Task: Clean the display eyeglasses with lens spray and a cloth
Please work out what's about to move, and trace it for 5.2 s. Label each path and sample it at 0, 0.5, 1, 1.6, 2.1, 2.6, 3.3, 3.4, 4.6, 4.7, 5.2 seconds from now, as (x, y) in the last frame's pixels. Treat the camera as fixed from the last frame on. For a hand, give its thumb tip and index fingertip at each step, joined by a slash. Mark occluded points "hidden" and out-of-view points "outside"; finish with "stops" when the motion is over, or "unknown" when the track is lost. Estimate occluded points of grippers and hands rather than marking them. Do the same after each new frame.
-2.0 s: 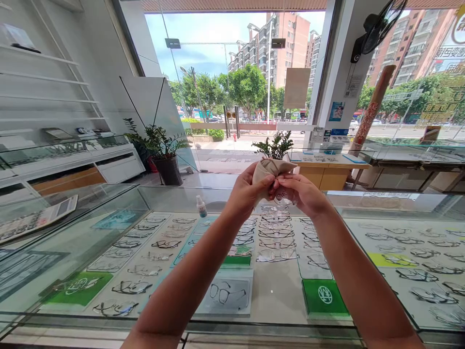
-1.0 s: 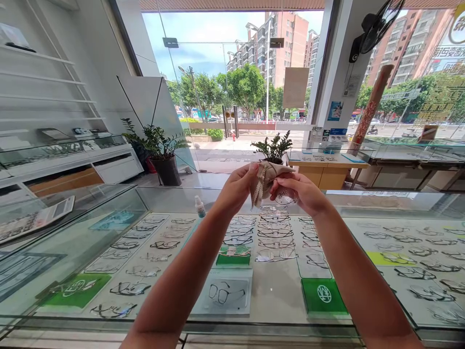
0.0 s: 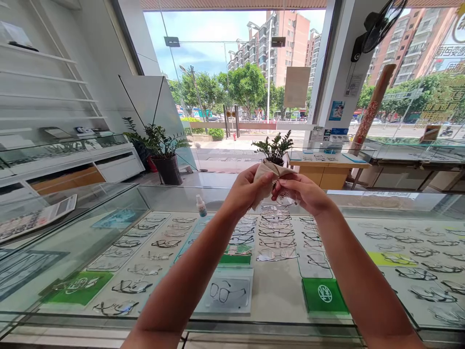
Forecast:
beige cleaning cloth: (266, 180) (263, 179) (266, 179) (277, 194) (275, 194) (277, 187) (280, 182) (279, 182) (273, 185) (274, 187) (278, 190)
thin rose-gold eyeglasses: (278, 182) (273, 185) (277, 178) (283, 176) (282, 177) (284, 178) (287, 179) (287, 179) (279, 180) (280, 180) (284, 177)
left hand: (275, 173)/(276, 175) (275, 168)/(266, 179) (259, 160)/(265, 170) (277, 172)/(284, 185) (280, 174)/(279, 189) (288, 187)/(290, 181) (293, 187)/(286, 177) (293, 186)/(285, 176) (280, 175)/(279, 176) (277, 173)/(279, 177) (278, 171)/(284, 178)
right hand: (279, 182)/(277, 188) (271, 189)/(268, 194) (284, 172)/(279, 178) (287, 166)/(283, 169) (283, 170)/(277, 172) (286, 168)/(281, 171) (293, 162)/(286, 166) (291, 163)/(285, 166) (280, 173)/(272, 172) (280, 173)/(273, 171) (291, 166)/(285, 166)

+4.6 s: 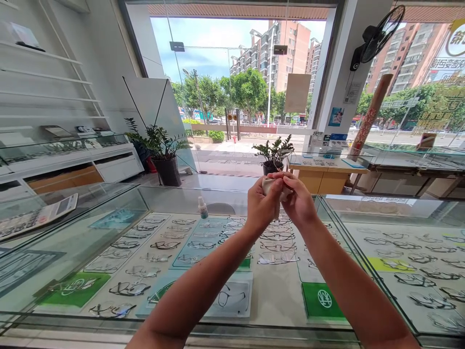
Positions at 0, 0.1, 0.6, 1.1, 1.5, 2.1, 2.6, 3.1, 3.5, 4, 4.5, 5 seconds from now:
beige cleaning cloth: (276, 189) (277, 191) (281, 194) (277, 197) (277, 194) (277, 195) (281, 191) (276, 196) stops
thin rose-gold eyeglasses: (283, 184) (283, 184) (287, 181) (286, 180) (289, 180) (288, 176) (291, 174) (287, 178) stops
left hand: (283, 179)/(282, 180) (280, 177)/(282, 181) (281, 175)/(287, 182) (279, 176)/(282, 178) (276, 173)/(279, 176) (273, 172)/(281, 171) (281, 187)/(284, 172) (281, 179)/(278, 175) (281, 175)/(287, 175) (282, 183)/(284, 183) (279, 186)/(280, 186) (282, 180)/(281, 179)
right hand: (284, 178)/(276, 176) (283, 177)/(276, 175) (294, 171)/(288, 171) (293, 172)/(289, 173) (296, 170)/(292, 169) (298, 168)/(294, 168) (301, 166)/(296, 167) (291, 174)/(287, 175) (288, 175)/(283, 175) (285, 177)/(280, 178) (282, 181)/(276, 180) (289, 176)/(281, 174)

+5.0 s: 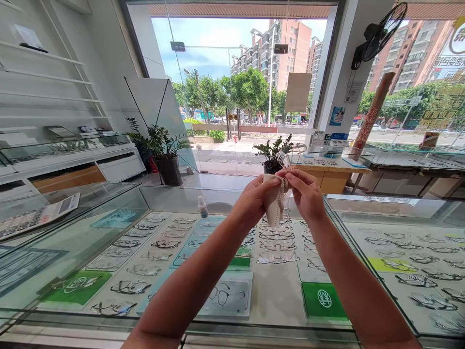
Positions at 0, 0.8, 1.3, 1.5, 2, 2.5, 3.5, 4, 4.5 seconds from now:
beige cleaning cloth: (273, 199) (276, 201) (274, 195) (273, 193) (282, 266) (314, 306) (312, 295) stops
thin rose-gold eyeglasses: (283, 179) (286, 178) (287, 181) (289, 181) (290, 187) (288, 194) (292, 196) (290, 192) (268, 162)
left hand: (281, 180)/(280, 178) (288, 189)/(274, 174) (278, 176)/(275, 174) (275, 174)/(272, 172) (301, 266)/(301, 261) (326, 302)/(325, 293) (289, 208)/(289, 173) (282, 199)/(277, 170) (262, 174)/(240, 151)
right hand: (287, 175)/(280, 173) (292, 170)/(287, 171) (303, 166)/(299, 165) (300, 168)/(295, 172) (299, 183)/(296, 194) (297, 196)/(296, 208) (300, 196)/(301, 210) (324, 175)/(327, 182) (335, 175)/(335, 181)

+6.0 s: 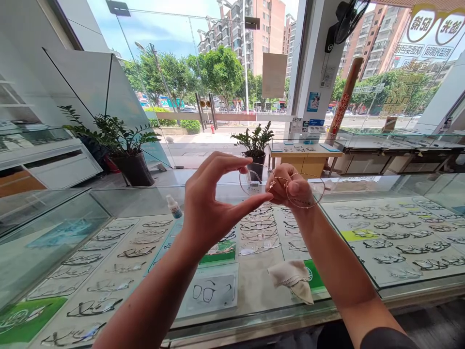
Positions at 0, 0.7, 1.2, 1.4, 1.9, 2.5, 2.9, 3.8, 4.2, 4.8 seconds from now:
thin rose-gold eyeglasses: (278, 182) (256, 168) (260, 177) (259, 178) (258, 178) (258, 177) (256, 177) (254, 175) (254, 175) (250, 163)
left hand: (269, 197)/(253, 164) (245, 183)/(222, 173) (242, 185)/(229, 192) (244, 183)/(235, 198) (244, 185)/(242, 207) (245, 191)/(245, 215) (243, 186)/(244, 208) (245, 184)/(233, 204) (242, 184)/(236, 206) (240, 179)/(197, 157)
right hand: (286, 189)/(290, 188) (282, 169)/(296, 135) (272, 175)/(275, 131) (271, 174)/(276, 132) (274, 173)/(275, 134) (272, 174)/(274, 136) (272, 174)/(272, 137) (270, 173)/(272, 138) (271, 173)/(272, 138) (279, 170)/(279, 134)

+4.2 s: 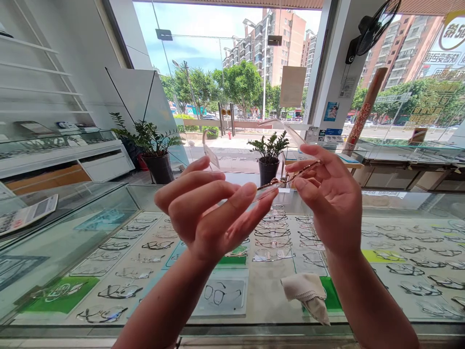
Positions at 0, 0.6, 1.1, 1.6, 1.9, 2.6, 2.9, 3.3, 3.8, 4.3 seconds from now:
thin rose-gold eyeglasses: (281, 181) (278, 170) (268, 159) (270, 159) (273, 159) (273, 160) (272, 161) (273, 162) (273, 165) (276, 168)
left hand: (268, 189)/(270, 209) (267, 184)/(237, 163) (260, 170)/(236, 145) (261, 171)/(248, 145) (263, 169)/(248, 155) (263, 168)/(250, 158) (263, 169)/(250, 158) (263, 169)/(251, 159) (266, 172)/(252, 159) (267, 174)/(255, 159)
right hand: (296, 181)/(299, 148) (304, 179)/(306, 144) (285, 178)/(296, 146) (286, 171)/(296, 147) (287, 168)/(298, 152) (286, 170)/(294, 158) (286, 169)/(296, 157) (285, 170)/(296, 158) (285, 173)/(293, 160) (285, 174)/(291, 160)

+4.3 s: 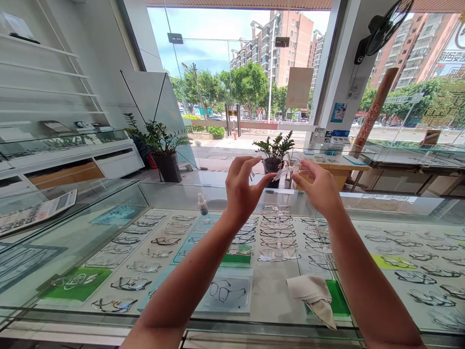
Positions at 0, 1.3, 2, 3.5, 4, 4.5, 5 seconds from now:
thin rose-gold eyeglasses: (284, 169) (277, 161) (274, 159) (288, 174) (288, 178) (290, 172) (311, 177)
left hand: (275, 174)/(264, 159) (267, 169)/(252, 155) (266, 168)/(249, 153) (283, 186)/(281, 163) (284, 188)/(280, 160) (284, 182)/(279, 161) (316, 187)/(312, 189)
right hand: (292, 174)/(298, 161) (288, 171)/(293, 153) (301, 163)/(298, 155) (293, 182)/(291, 184) (292, 184)/(290, 188) (294, 178)/(293, 179) (314, 185)/(309, 189)

